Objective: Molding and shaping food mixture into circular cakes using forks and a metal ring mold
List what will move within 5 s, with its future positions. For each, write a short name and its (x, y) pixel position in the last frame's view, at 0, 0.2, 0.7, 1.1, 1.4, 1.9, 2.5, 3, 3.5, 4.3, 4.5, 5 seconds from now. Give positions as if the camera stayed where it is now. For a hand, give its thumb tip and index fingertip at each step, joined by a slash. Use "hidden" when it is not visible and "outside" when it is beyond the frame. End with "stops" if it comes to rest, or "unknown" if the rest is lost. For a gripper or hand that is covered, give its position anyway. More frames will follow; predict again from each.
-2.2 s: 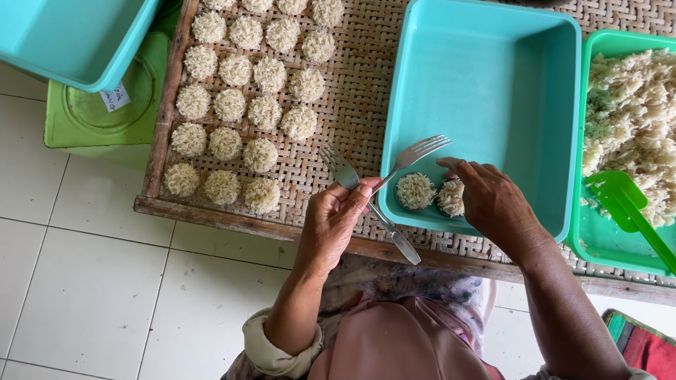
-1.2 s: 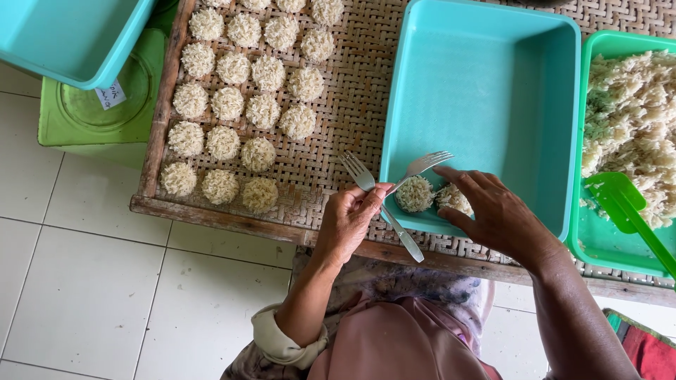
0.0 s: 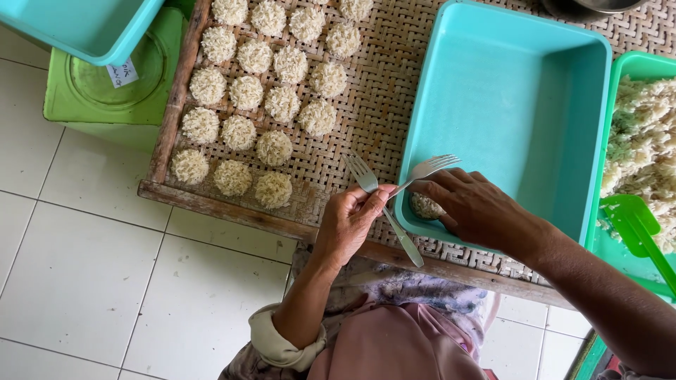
metal ring mold: (428, 203) (428, 203) (428, 203) (428, 203) (428, 203) (428, 203) (428, 203) (428, 203) (428, 203) (430, 200) (431, 199) (441, 192)
right hand: (445, 219)/(414, 187) (444, 219)/(419, 186) (442, 220)/(422, 182) (443, 219)/(428, 184) (442, 222)/(426, 183) (443, 190)/(438, 176) (454, 191)/(450, 182) (441, 189)/(443, 180) (446, 184)/(439, 181) (442, 180)/(438, 180) (441, 179)/(437, 179) (456, 173)/(450, 173)

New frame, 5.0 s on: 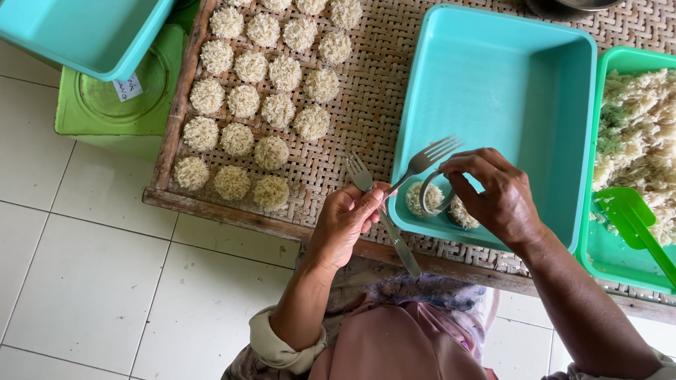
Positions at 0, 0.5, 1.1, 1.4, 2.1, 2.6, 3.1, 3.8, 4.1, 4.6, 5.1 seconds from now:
pair of metal forks: (381, 202) (393, 200) (412, 195) (413, 194) (392, 191) (389, 194) (386, 195) (388, 195) (390, 196) stops
metal ring mold: (437, 192) (443, 194) (450, 190) (451, 188) (428, 183) (425, 184) (423, 184) (425, 186) (426, 188) stops
left hand: (379, 194)/(387, 188) (414, 199)/(414, 201) (437, 207)/(435, 202) (437, 204)/(437, 203) (415, 201)/(413, 197) (412, 201)/(412, 195) (412, 202)/(410, 194) (413, 208)/(412, 205) (416, 207)/(413, 200) stops
right hand: (451, 173)/(445, 173) (459, 171)/(462, 179) (459, 204)/(451, 196) (452, 211)/(442, 207) (445, 198)/(446, 199) (438, 193)/(438, 194) (448, 197)/(444, 198) (489, 182)/(466, 170) (491, 190)/(467, 183) (497, 192)/(469, 193) (494, 194)/(465, 181)

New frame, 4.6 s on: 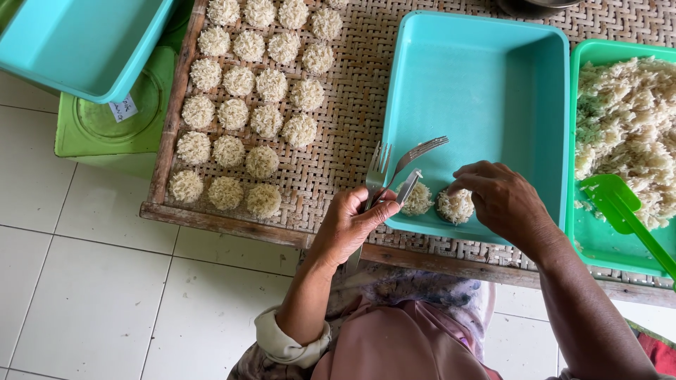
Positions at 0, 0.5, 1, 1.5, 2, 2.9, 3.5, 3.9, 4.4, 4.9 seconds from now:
left hand: (397, 205)/(396, 199) (399, 205)/(398, 199) (399, 205)/(398, 199) (401, 205)/(401, 199) (403, 206)/(403, 199) (404, 211)/(405, 206) stops
right hand: (478, 188)/(451, 191) (475, 191)/(447, 179) (464, 196)/(446, 178) (466, 193)/(450, 185) (460, 186)/(451, 186) (461, 207)/(459, 179) (482, 199)/(468, 200) (479, 193)/(474, 186) (473, 201)/(469, 191) (479, 188)/(471, 178)

